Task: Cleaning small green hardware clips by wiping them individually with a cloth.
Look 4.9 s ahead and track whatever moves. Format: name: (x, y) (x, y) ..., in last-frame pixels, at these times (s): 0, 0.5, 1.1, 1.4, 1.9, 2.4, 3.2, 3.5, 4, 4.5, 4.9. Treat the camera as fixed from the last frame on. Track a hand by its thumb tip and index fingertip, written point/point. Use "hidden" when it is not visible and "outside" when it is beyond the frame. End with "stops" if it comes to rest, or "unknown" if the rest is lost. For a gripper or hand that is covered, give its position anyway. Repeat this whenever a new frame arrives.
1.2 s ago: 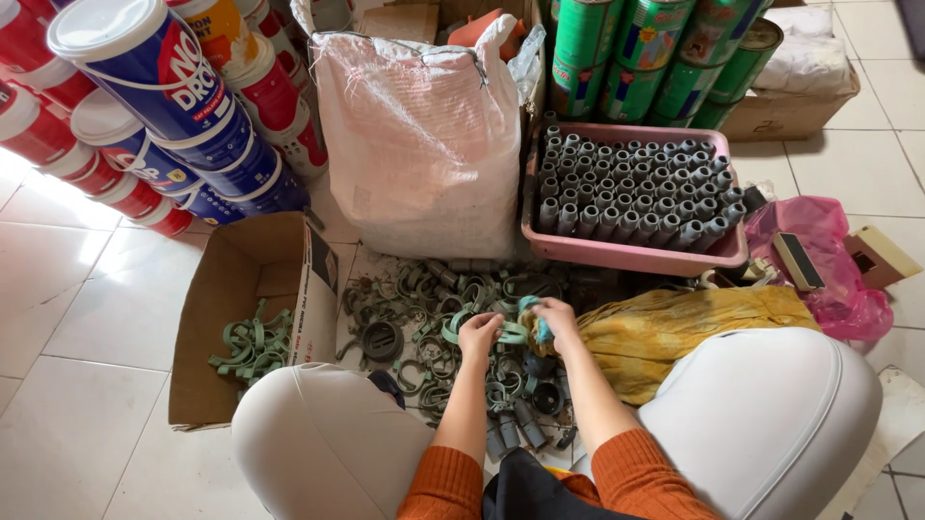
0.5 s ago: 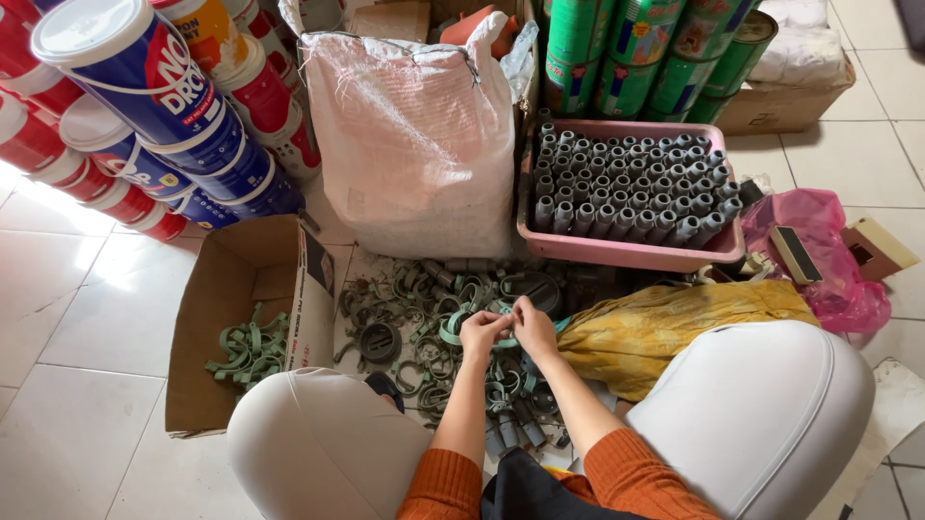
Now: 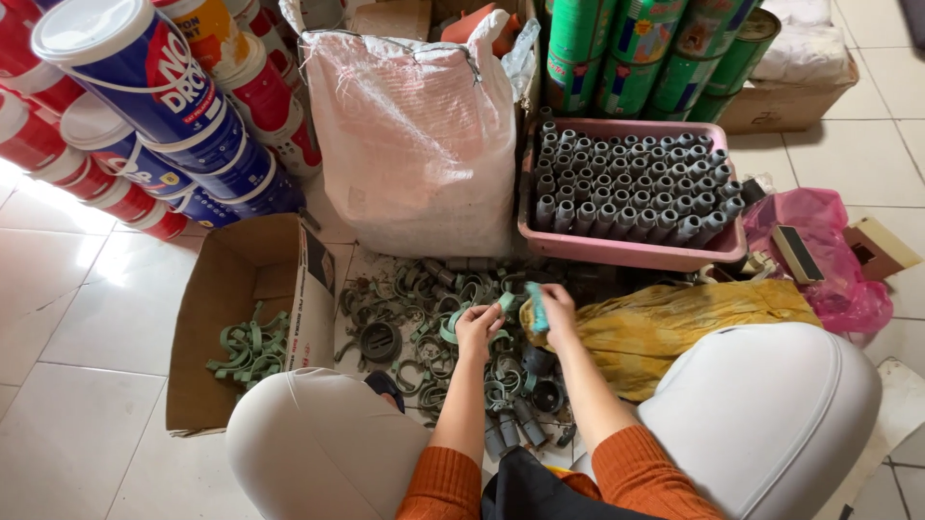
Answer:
small green pipe clip: (503, 306) (514, 317) (513, 306) (509, 311) (520, 328) (520, 325) (522, 330) (524, 325) (519, 325) (499, 324) (507, 326)
teal wiping cloth: (536, 309) (522, 314) (528, 311) (520, 324) (534, 325) (534, 326) (533, 333) (536, 333) (542, 323) (508, 339) (516, 337)
left hand: (499, 305)/(491, 309) (519, 327)/(515, 311) (525, 324)/(521, 318) (522, 337)/(518, 330) (524, 348)/(522, 333) (523, 338)/(517, 331) (525, 345)/(521, 338) (520, 331)/(521, 330) (511, 329)/(506, 323) (491, 321)/(492, 310) (498, 318)/(501, 311)
right hand: (534, 287)/(537, 290) (518, 297)/(524, 319) (522, 297)/(524, 290) (502, 317)/(512, 298) (520, 308)/(522, 301) (537, 315)/(533, 306) (526, 317)/(524, 311) (532, 309)/(529, 306) (547, 305)/(543, 305) (492, 348)/(498, 329) (505, 349)/(504, 333)

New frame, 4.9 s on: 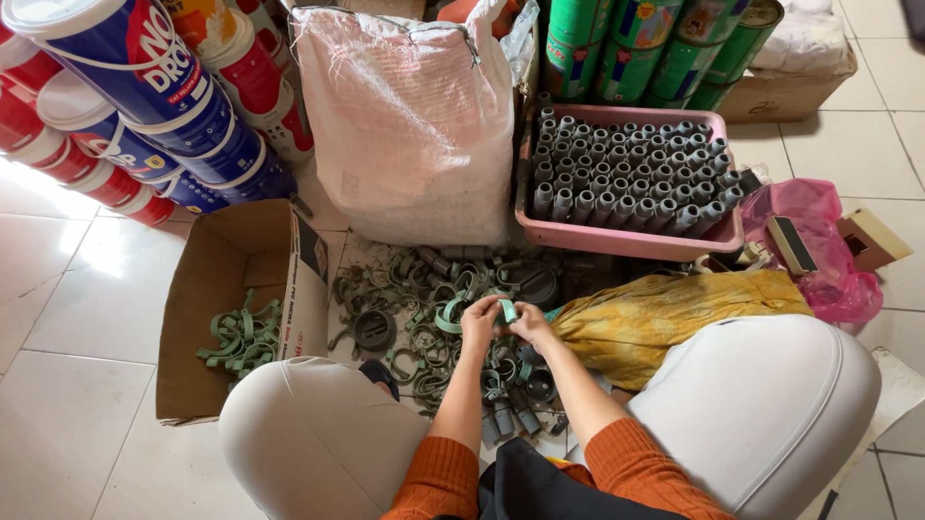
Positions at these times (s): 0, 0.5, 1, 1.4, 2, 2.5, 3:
small green pipe clip: (506, 311) (492, 306) (505, 321) (524, 301) (526, 292) (517, 298) (484, 287)
teal wiping cloth: (515, 322) (498, 313) (516, 316) (534, 301) (527, 302) (528, 308) (543, 313)
left hand: (497, 303)/(500, 295) (487, 302)/(491, 295) (501, 307)/(501, 308) (527, 323)/(504, 299) (515, 304)/(511, 297) (526, 300)/(515, 297) (488, 286)/(478, 285)
right hand: (503, 333)/(503, 318) (499, 300)/(501, 295) (500, 334)/(501, 311) (529, 301)/(535, 298) (516, 304)/(521, 309) (522, 311)/(527, 315) (547, 307)/(553, 311)

